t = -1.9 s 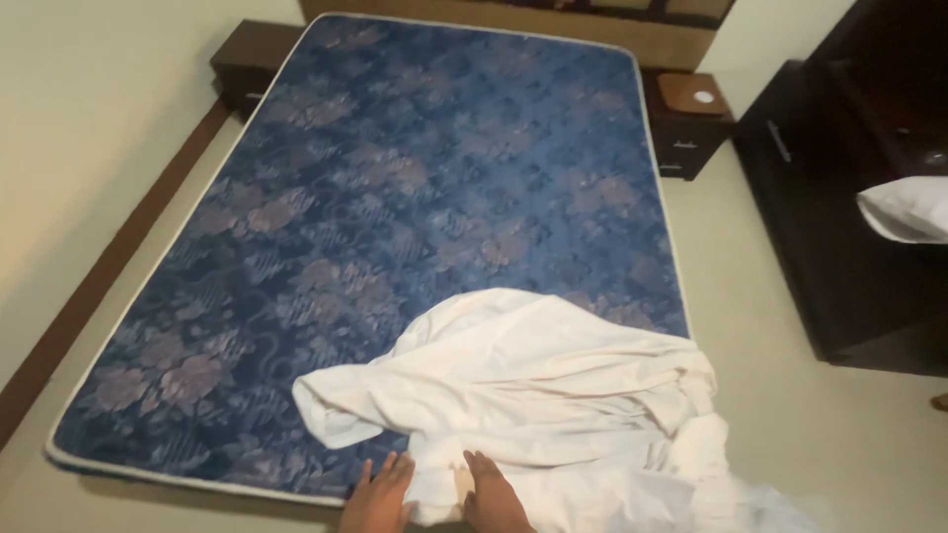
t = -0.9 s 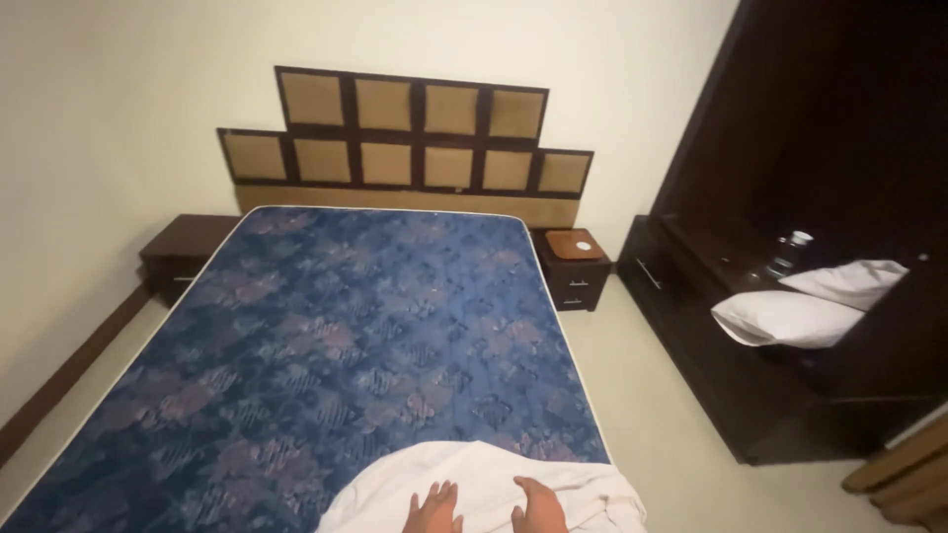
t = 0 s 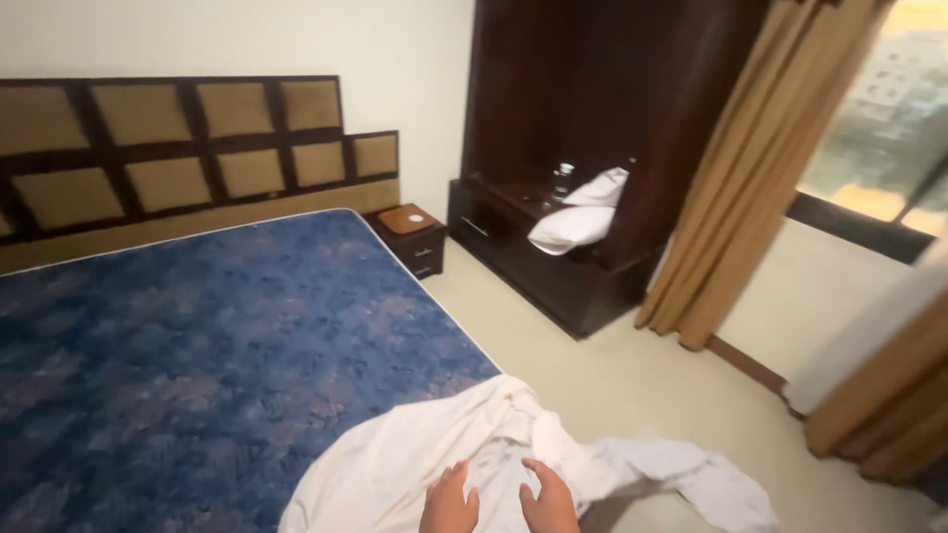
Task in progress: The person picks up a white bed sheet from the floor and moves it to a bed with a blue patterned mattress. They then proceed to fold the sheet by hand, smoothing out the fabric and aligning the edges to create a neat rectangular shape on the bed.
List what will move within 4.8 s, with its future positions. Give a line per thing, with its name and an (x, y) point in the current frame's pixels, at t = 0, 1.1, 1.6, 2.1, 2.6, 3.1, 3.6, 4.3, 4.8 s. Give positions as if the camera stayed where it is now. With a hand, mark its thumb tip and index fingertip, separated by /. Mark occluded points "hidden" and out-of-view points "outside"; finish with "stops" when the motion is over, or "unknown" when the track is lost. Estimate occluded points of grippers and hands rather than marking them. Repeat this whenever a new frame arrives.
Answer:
left hand: (475, 489)/(462, 459) outside/(450, 495) outside/(429, 523) outside outside outside outside outside outside
right hand: (524, 484)/(525, 458) outside/(502, 517) outside outside outside outside outside outside outside

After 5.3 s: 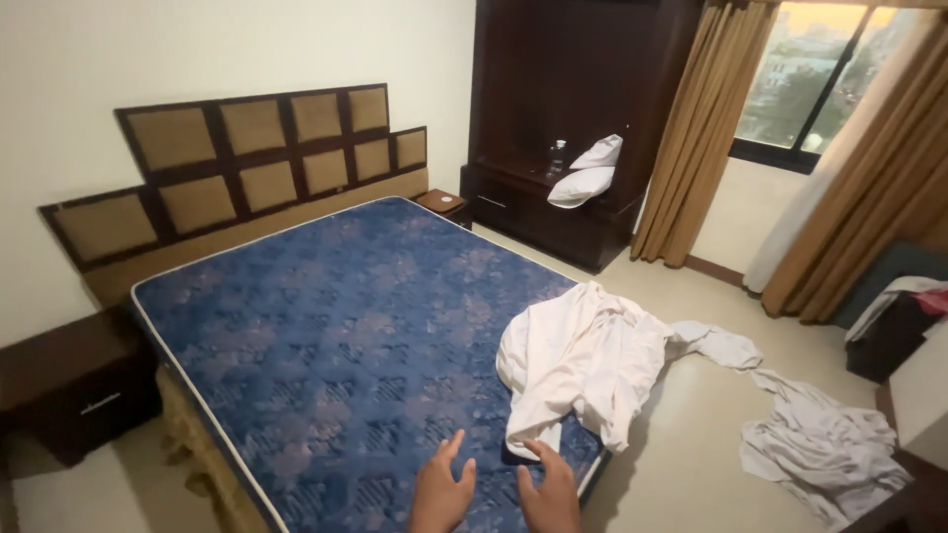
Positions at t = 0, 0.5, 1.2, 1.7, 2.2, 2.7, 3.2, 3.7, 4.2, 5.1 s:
white bed sheet: (582, 355) (582, 355) (582, 355) (582, 355) (582, 355) (582, 355) (582, 355) (582, 355) (560, 344) (576, 342)
left hand: (472, 461)/(460, 429) (458, 457)/(450, 425) (428, 390)/(420, 365) (492, 393)/(490, 368) (490, 362)/(486, 342) (508, 398)/(501, 375) (506, 385)/(495, 362) (501, 378)/(487, 362) (500, 382)/(487, 364) (484, 395)/(488, 377)
right hand: (522, 467)/(529, 440) (505, 456)/(511, 429) (454, 389)/(458, 365) (511, 409)/(519, 389) (537, 384)/(545, 365) (544, 398)/(549, 378) (534, 401)/(542, 374) (508, 392)/(514, 366) (513, 400)/(510, 380) (509, 428)/(501, 412)

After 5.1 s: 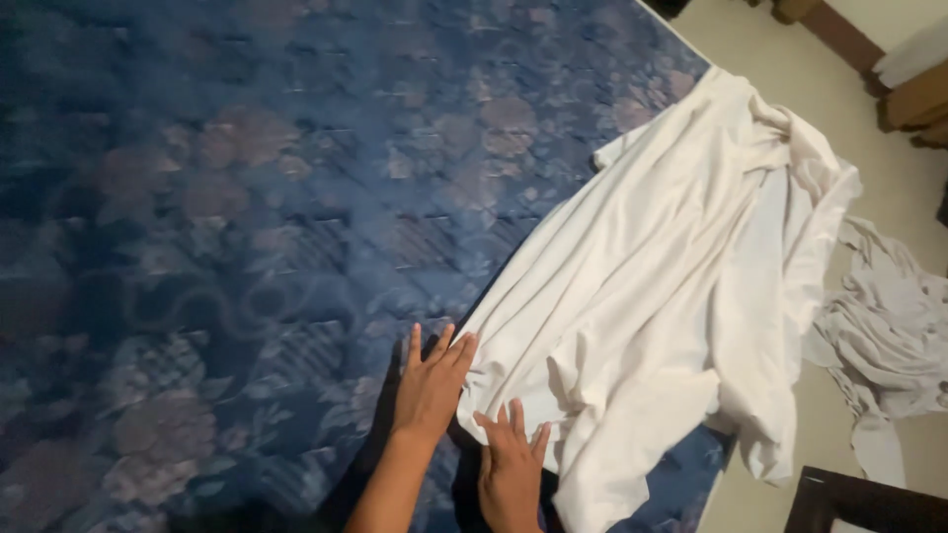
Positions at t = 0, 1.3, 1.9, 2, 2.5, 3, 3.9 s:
white bed sheet: (659, 281) (652, 303) (678, 319) (673, 313) (676, 326) (652, 294) (693, 345)
left hand: (453, 371)/(470, 333) (441, 414)/(410, 362) (488, 497)/(495, 446) (497, 512)/(504, 464) outside/(522, 522) outside/(462, 481) outside
right hand: (488, 444)/(479, 414) (525, 404)/(521, 348) (577, 448)/(566, 408) (584, 468)/(578, 428) outside (562, 519)/(563, 471) (561, 522)/(558, 488)

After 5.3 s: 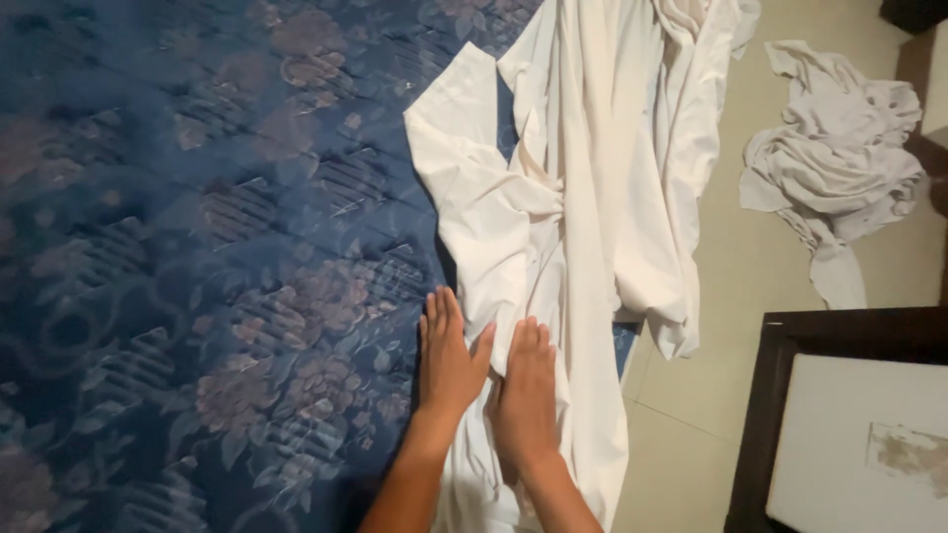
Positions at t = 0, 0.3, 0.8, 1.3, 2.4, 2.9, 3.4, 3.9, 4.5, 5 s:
white bed sheet: (585, 215) (562, 199) (596, 186) (604, 182) (572, 200) (604, 222) (660, 221) (641, 156) (645, 225) (645, 225)
left hand: (491, 326)/(447, 288) (482, 316)/(455, 277) (438, 366)/(409, 324) (424, 419)/(394, 393) (428, 422)/(411, 414) (462, 428)/(455, 408) (441, 451)/(440, 445) (491, 453)/(418, 482) (555, 478)/(480, 450) outside
right hand: (501, 380)/(526, 324) (514, 371)/(516, 324) (518, 367)/(490, 323) (500, 386)/(464, 359) (469, 390)/(461, 340) (468, 393)/(470, 369) (462, 419)/(460, 358) (534, 400)/(527, 347) (591, 456)/(573, 381) outside

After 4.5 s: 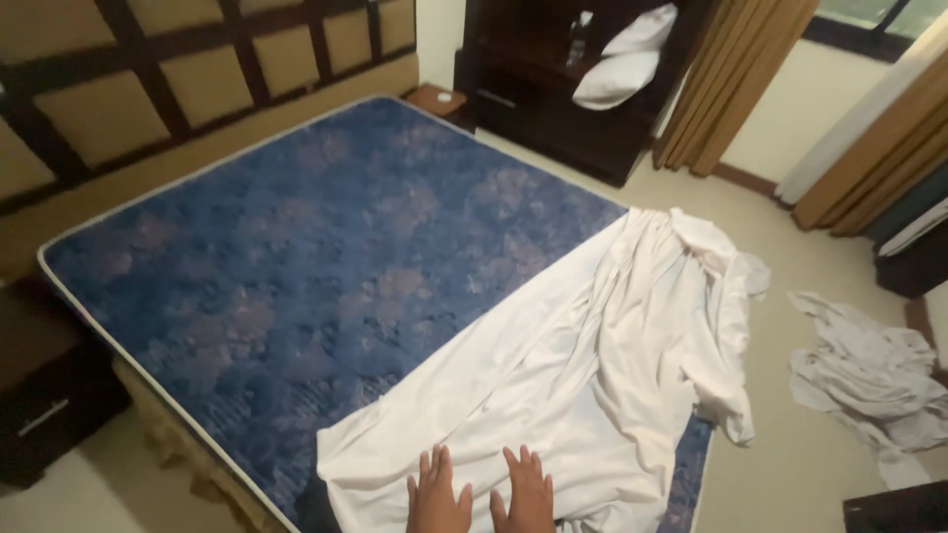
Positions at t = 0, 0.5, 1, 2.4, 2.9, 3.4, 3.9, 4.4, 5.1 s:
left hand: (467, 493)/(440, 450) (418, 453)/(416, 389) (366, 371)/(371, 342) (286, 250)/(282, 233) (413, 276)/(420, 254) (447, 307)/(463, 279) (430, 340)/(450, 315) (342, 354)/(367, 324) (322, 383)/(354, 357)
right hand: (493, 499)/(506, 447) (433, 472)/(449, 419) (446, 403)/(457, 368) (339, 256)/(349, 235) (466, 304)/(479, 281) (510, 375)/(536, 350) (484, 434)/(518, 417) (393, 413)/(422, 398) (359, 418)/(385, 410)

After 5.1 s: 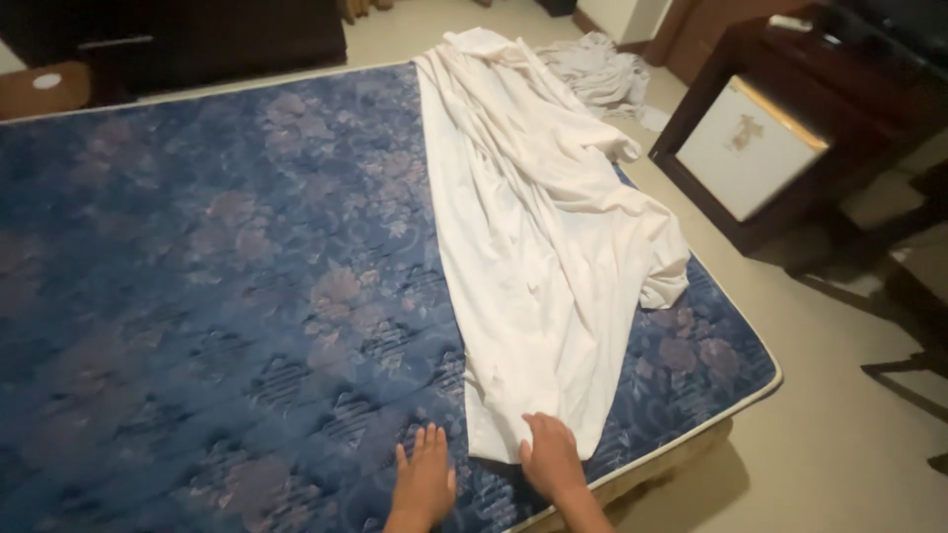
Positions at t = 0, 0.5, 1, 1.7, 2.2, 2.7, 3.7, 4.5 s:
white bed sheet: (533, 230) (533, 230) (533, 235) (535, 249) (534, 223) (539, 229) (548, 235) (540, 223)
left hand: (452, 473)/(436, 429) (464, 450)/(443, 407) (489, 407)/(473, 359) (482, 381)/(469, 366) (464, 352)/(468, 334) (470, 367)/(475, 349) (471, 351)/(467, 332) (471, 340)/(469, 325)
right hand: (522, 443)/(525, 414) (504, 419)/(509, 396) (487, 395)/(492, 358) (491, 369)/(496, 349) (489, 349)/(495, 330) (497, 359)/(493, 336) (497, 341)/(498, 328) (483, 342)/(486, 324)

